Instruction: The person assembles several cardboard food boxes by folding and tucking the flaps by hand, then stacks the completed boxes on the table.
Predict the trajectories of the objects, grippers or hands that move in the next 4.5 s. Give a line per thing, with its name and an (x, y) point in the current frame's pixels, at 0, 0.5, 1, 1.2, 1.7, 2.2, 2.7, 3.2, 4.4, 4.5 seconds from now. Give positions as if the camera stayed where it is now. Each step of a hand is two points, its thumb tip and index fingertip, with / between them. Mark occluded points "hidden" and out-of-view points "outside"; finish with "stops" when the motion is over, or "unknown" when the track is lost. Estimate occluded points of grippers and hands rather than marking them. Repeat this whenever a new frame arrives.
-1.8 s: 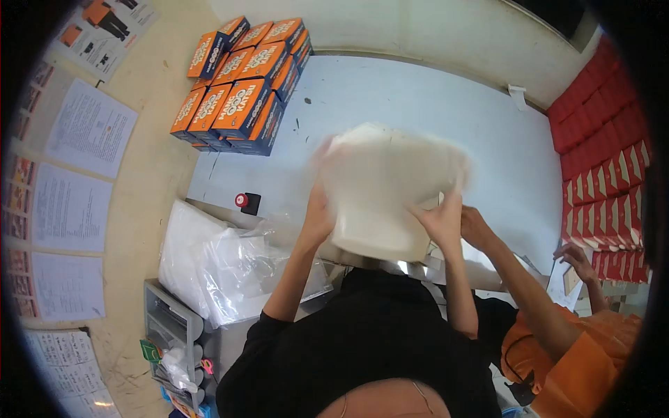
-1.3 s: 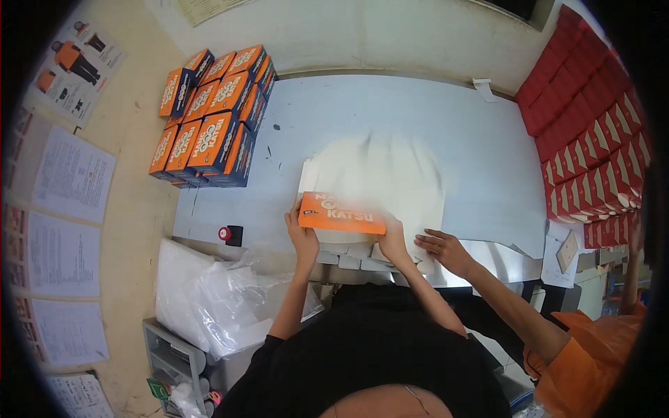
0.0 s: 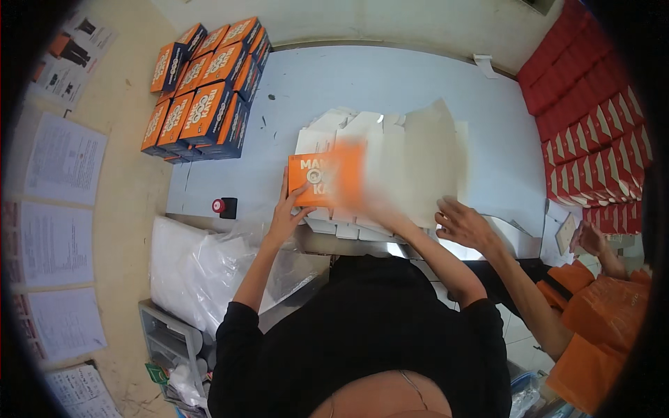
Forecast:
orange and navy food box: (329, 180) (325, 182) (382, 168) (379, 173) (382, 173) (382, 183) (376, 188) (376, 190) (130, 122) (134, 127)
left hand: (312, 206)/(309, 183) (297, 198)/(298, 178) (335, 172)/(342, 160) (346, 187)/(357, 172) (342, 170)/(359, 163) (339, 188)/(354, 181) (339, 207)/(349, 198) (339, 206)/(349, 196) (114, 135)/(125, 132) (111, 137)/(121, 136)
right hand: (352, 206)/(350, 182) (355, 215)/(347, 167) (397, 201)/(387, 167) (395, 203)/(384, 172) (398, 192)/(387, 168) (395, 209)/(389, 185) (385, 225)/(376, 204) (380, 225)/(371, 205) (414, 218)/(413, 194) (420, 226)/(420, 203)

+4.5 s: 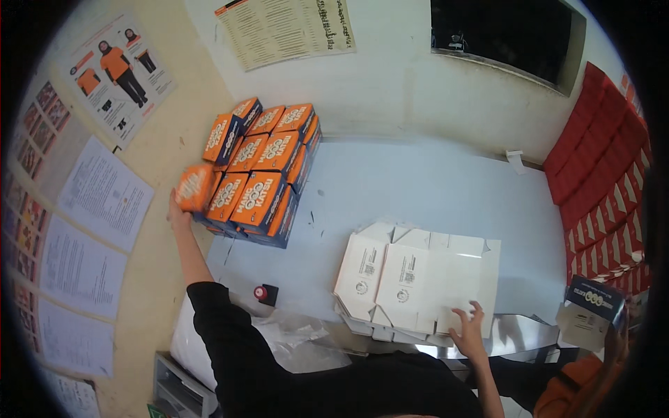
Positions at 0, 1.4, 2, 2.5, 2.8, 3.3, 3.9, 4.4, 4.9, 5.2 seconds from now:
orange and navy food box: (194, 188) (203, 188) (203, 188) (206, 185) (217, 186) stops
orange and navy food box: (420, 282) (420, 282) (420, 282) (420, 282) (430, 282) (435, 281) (446, 281) (433, 260) (502, 244) (480, 283)
orange and navy food box: (222, 138) (225, 136) (230, 143) (242, 147) stops
left hand: (169, 188)/(178, 189) (225, 151)/(218, 147) (222, 156)/(213, 151) (210, 200)/(189, 209) (283, 204)/(265, 195) (444, 323)/(446, 319) (450, 292)/(444, 290) (450, 289)/(447, 278) (448, 299)/(458, 279) (441, 303)/(431, 261)
right hand: (451, 331)/(455, 311) (451, 347)/(460, 327) (449, 347)/(460, 328) (450, 344)/(457, 322) (463, 348)/(461, 319) (468, 331)/(473, 328) (478, 308)/(481, 306) (450, 304)/(459, 297) (493, 294)/(514, 266) (447, 305)/(458, 292)

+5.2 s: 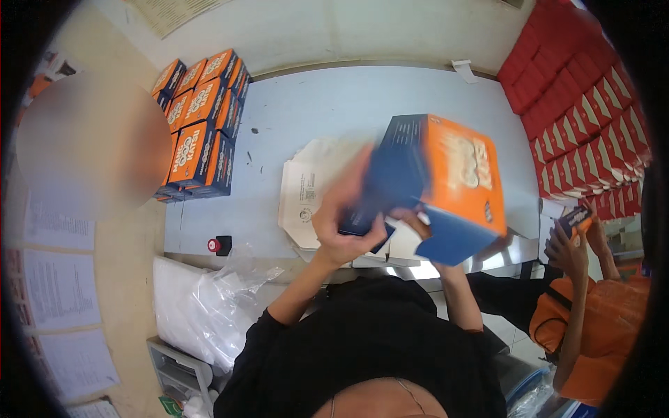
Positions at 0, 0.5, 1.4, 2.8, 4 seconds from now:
orange and navy food box: (429, 188) (344, 147) (339, 175) (350, 213) (332, 225)
left hand: (381, 216)/(352, 166) (299, 184)/(283, 162) (347, 223)/(314, 209) (278, 191)/(283, 180) (314, 248)/(299, 221)
right hand: (391, 218)/(402, 202) (389, 220)/(392, 201) (357, 216)/(365, 182) (405, 206)/(405, 219) (358, 255)/(362, 204)

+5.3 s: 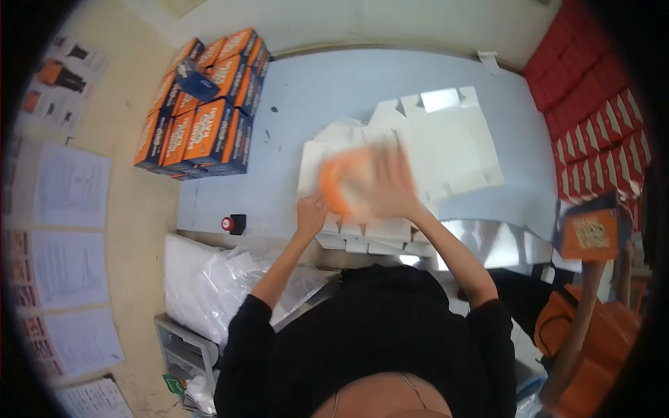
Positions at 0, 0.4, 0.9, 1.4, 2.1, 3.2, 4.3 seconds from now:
orange and navy food box: (358, 183) (350, 190) (359, 176) (357, 175) (346, 126) (186, 81) (180, 84)
orange and navy food box: (439, 146) (439, 146) (439, 146) (439, 146) (439, 146) (424, 150) (403, 188)
orange and navy food box: (195, 79) (195, 79) (195, 79) (185, 41) (198, 43) stops
left hand: (333, 201)/(333, 188) (341, 177)/(334, 165) (222, 103)/(185, 114) (198, 62)/(183, 49) (255, 47)/(246, 27) (199, 72)/(183, 66) (409, 187)/(412, 193)
right hand: (367, 207)/(355, 171) (367, 211)/(351, 178) (384, 206)/(353, 167) (380, 221)/(351, 180) (365, 178)/(345, 137) (478, 171)/(499, 156) (452, 195)/(456, 189)

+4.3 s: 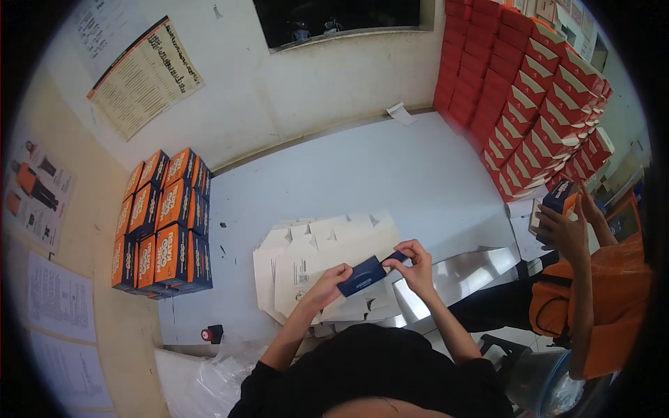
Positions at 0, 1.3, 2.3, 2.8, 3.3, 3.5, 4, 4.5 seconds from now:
orange and navy food box: (345, 270) (326, 226) (255, 257) (287, 273) (283, 278) (286, 270) (297, 264) (299, 270)
left hand: (348, 268)/(354, 272) (295, 302)/(275, 279) (248, 311)/(215, 290) (294, 301)/(259, 280) (305, 310)/(251, 298) (301, 302)/(286, 283) (301, 292)/(278, 272) (215, 266)/(218, 253)
right hand: (385, 261)/(386, 254) (314, 264)/(320, 246) (289, 300)/(296, 294) (287, 280)/(288, 265) (294, 287)/(274, 262) (300, 268)/(286, 248) (315, 242)/(321, 233) (337, 240)/(338, 259)

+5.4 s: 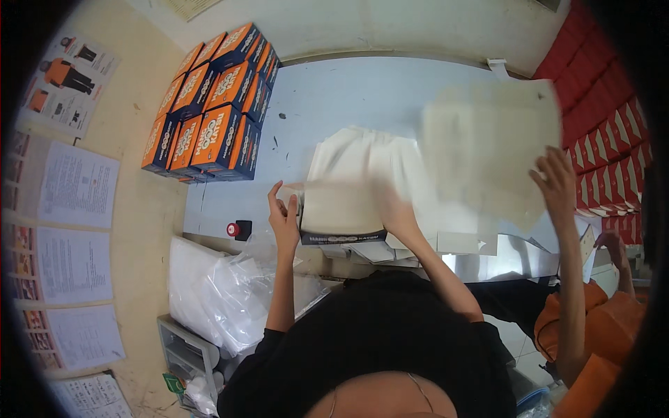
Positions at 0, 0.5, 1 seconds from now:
left hand: (291, 197)/(283, 188) (320, 239)/(303, 207) (309, 229)/(310, 212)
right hand: (382, 197)/(378, 179) (365, 238)/(367, 192) (356, 225)/(349, 196)

